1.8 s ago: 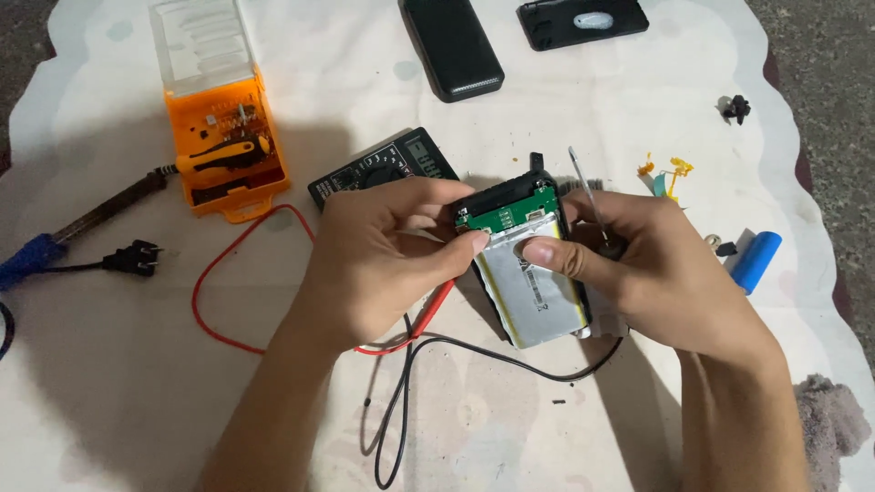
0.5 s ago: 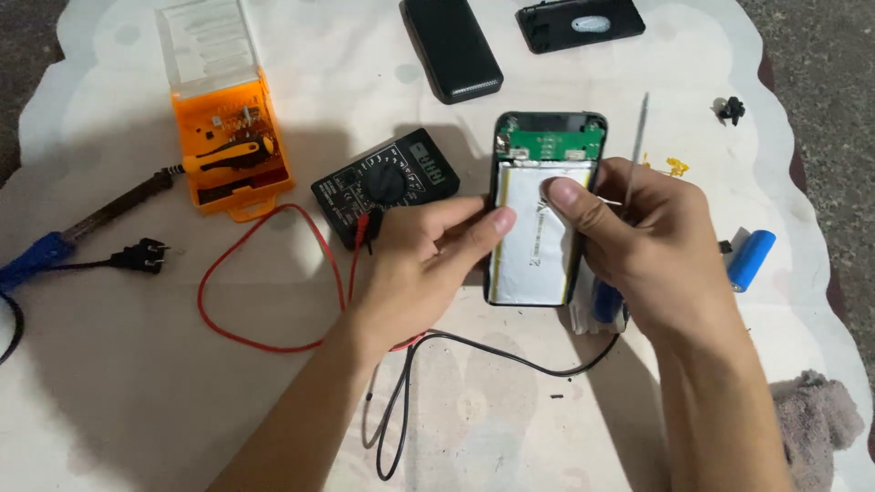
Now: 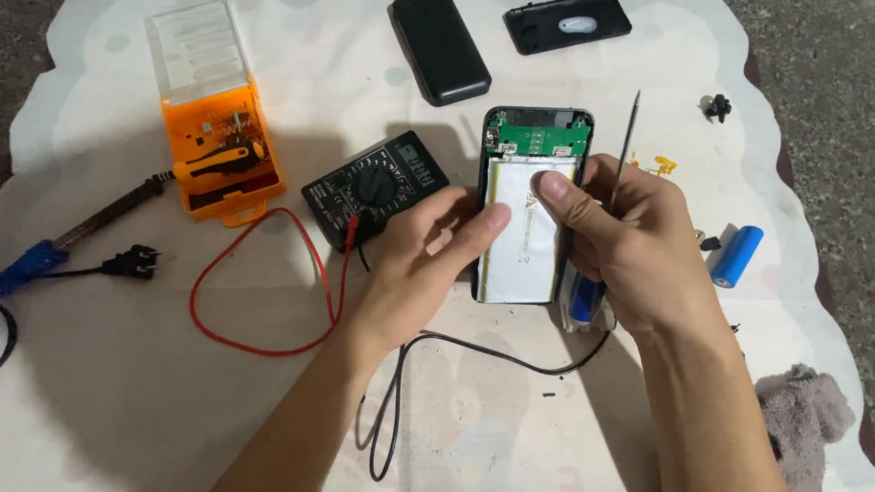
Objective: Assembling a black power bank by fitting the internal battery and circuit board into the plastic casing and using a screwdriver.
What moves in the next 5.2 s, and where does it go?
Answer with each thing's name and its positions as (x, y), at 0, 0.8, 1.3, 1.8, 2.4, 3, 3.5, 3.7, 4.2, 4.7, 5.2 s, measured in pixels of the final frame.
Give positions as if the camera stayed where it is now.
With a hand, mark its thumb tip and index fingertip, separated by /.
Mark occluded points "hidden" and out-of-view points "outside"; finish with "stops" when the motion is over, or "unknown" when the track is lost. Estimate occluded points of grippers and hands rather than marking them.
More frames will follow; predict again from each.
black power bank body with battery and circuit board: (530, 208) (501, 204) (518, 211) (487, 160) (497, 188) (489, 205) (426, 243) (407, 215) (395, 192) (224, 145) (303, 163)
blue-handled screwdriver: (606, 230) (546, 216) (601, 206) (581, 212) (557, 211) (585, 217) (583, 224) (762, 211) (775, 228) (791, 248) (791, 248)
left hand: (501, 216)/(511, 223) (524, 241)/(514, 219) (484, 195)/(539, 172) (506, 215)/(462, 115) (459, 179)/(475, 193) (483, 163)/(479, 163) (394, 169)/(449, 239) (354, 147)/(438, 197) (356, 146)/(428, 144) (130, 110)/(263, 74) (254, 113)/(329, 91)
right hand: (545, 178)/(558, 210) (520, 197)/(521, 167) (534, 183)/(558, 194) (545, 165)/(500, 209) (537, 183)/(542, 216) (522, 177)/(510, 194) (543, 198)/(524, 202) (758, 145)/(732, 126) (749, 194)/(802, 174) (682, 178)/(754, 131) (593, 44)/(569, 6)

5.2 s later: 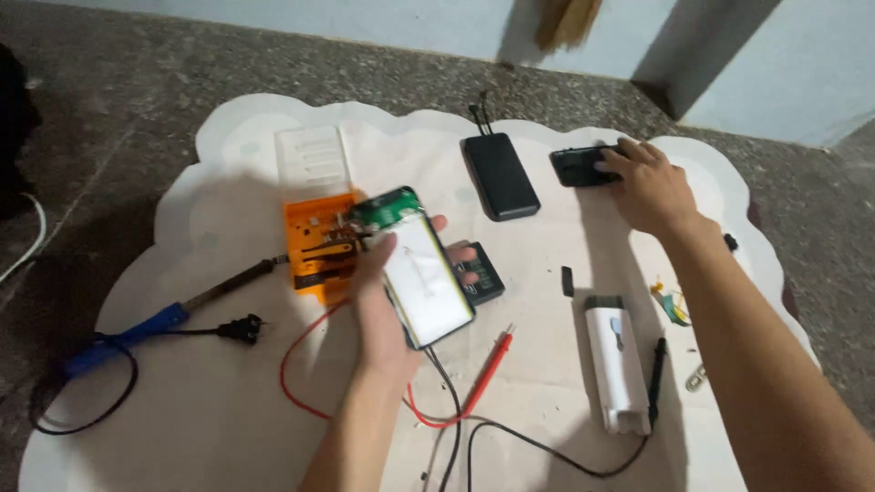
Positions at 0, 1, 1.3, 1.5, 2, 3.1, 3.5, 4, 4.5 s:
black power bank body with battery and circuit board: (413, 269) (487, 313) (486, 308) (498, 306) (509, 304) (520, 334) (518, 333) (527, 331) (537, 328)
black power bank cover: (591, 165) (541, 308) (528, 301) (532, 301) (533, 309) (557, 325) (610, 335) (598, 334) (594, 343)
left hand: (393, 237)/(434, 216) (456, 273)/(498, 247) (466, 278)/(488, 252) (486, 283)/(500, 264) (524, 298)/(486, 265) (515, 269)/(513, 290) (515, 273)/(523, 307) (542, 315)/(528, 270) (557, 349)/(522, 264)
right hand: (621, 182)/(601, 151) (501, 335)/(532, 269) (494, 330)/(535, 267) (504, 332)/(536, 263) (525, 332)/(523, 271) (541, 317)/(534, 277) (592, 300)/(547, 330) (584, 328)/(554, 267) (593, 324)/(553, 273)

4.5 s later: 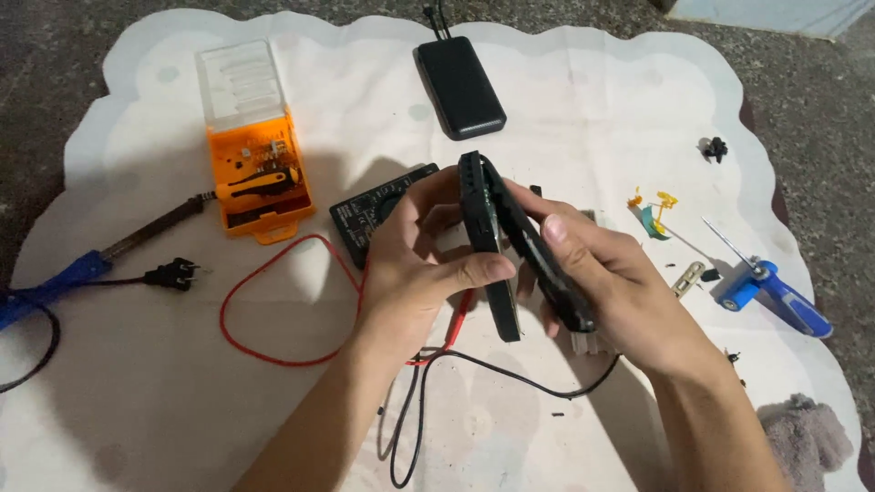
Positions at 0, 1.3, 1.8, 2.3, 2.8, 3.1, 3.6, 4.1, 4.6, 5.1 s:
black power bank body with battery and circuit board: (488, 246) (488, 252) (488, 253) (481, 250) (478, 248) (475, 247) (457, 247) (447, 248) (463, 242) (473, 245)
black power bank cover: (537, 246) (506, 249) (511, 248) (511, 245) (512, 244) (500, 266) (502, 307) (524, 308) (501, 237) (475, 247)
left hand: (507, 265)/(472, 176) (492, 245)/(469, 179) (503, 241)/(478, 184) (488, 226)/(468, 180) (482, 221)/(465, 175) (474, 215)/(464, 177) (460, 193)/(445, 186) (450, 188)/(429, 188) (436, 194)/(493, 158) (415, 184)/(517, 183)
right hand: (548, 233)/(508, 183) (503, 261)/(503, 185) (518, 240)/(485, 186) (523, 230)/(485, 197) (525, 222)/(494, 191) (511, 236)/(495, 173) (489, 350)/(471, 195) (484, 350)/(473, 221) (486, 282)/(513, 214) (523, 246)/(506, 221)

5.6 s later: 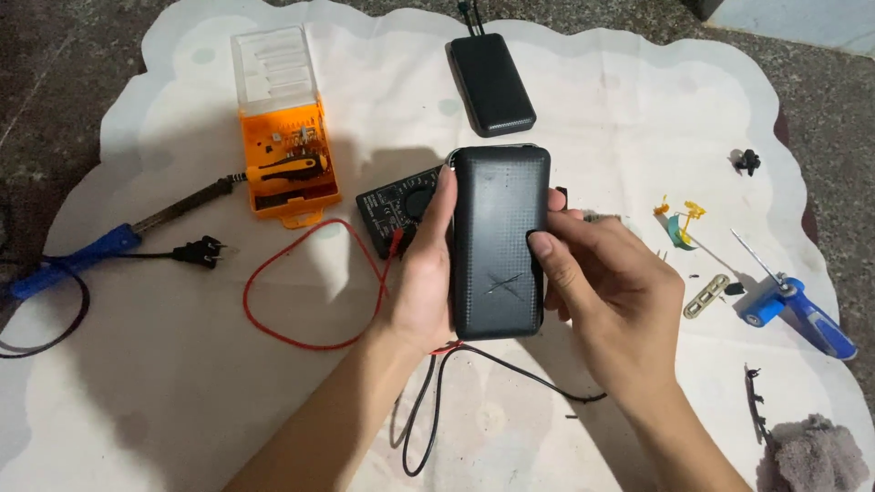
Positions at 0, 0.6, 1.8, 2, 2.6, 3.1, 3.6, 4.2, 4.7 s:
black power bank body with battery and circuit board: (498, 242) (511, 256) (514, 232) (519, 245) (508, 230) (545, 291) (569, 315) stops
black power bank cover: (500, 243) (546, 255) (551, 227) (566, 247) (606, 243) (604, 299) (626, 320) (608, 323) (601, 322)
left hand: (446, 174)/(556, 195) (569, 265)/(486, 181) (550, 294)/(523, 161) (560, 322)/(539, 175) (545, 317)/(516, 162) (582, 361)/(579, 219) (602, 337)/(612, 256) (588, 335)/(608, 256) (605, 332)/(615, 255)
right hand: (544, 243)/(540, 223) (544, 301)/(520, 250) (527, 300)/(523, 206) (529, 295)/(536, 210) (599, 264)/(598, 168) (586, 196)/(537, 240) (595, 206)/(553, 244) (576, 217)/(545, 250) (578, 222)/(551, 255)

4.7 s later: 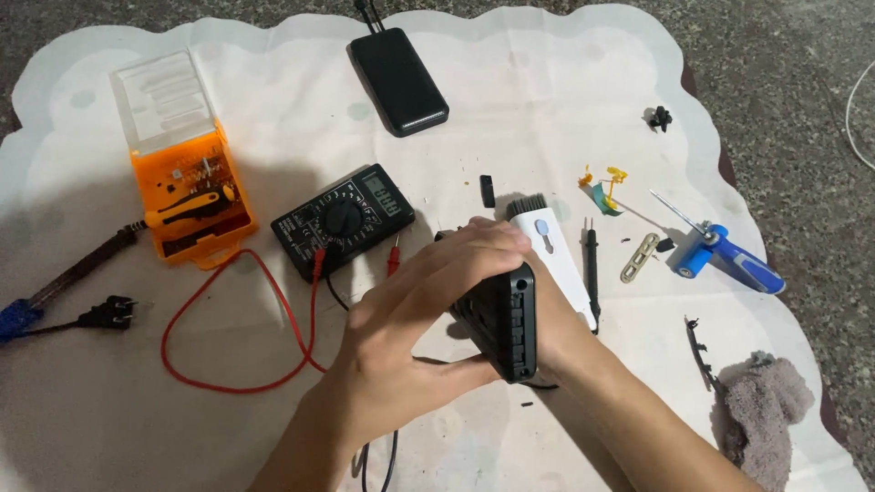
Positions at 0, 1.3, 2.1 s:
black power bank body with battery and circuit board: (495, 314) (420, 273) (455, 245)
black power bank cover: (530, 317) (443, 270) (471, 238)
left hand: (528, 331)/(511, 258) (464, 283)/(407, 192) (103, 213)/outside
right hand: (499, 216)/(484, 252) (484, 276)/(411, 209) (429, 280)/(427, 236)

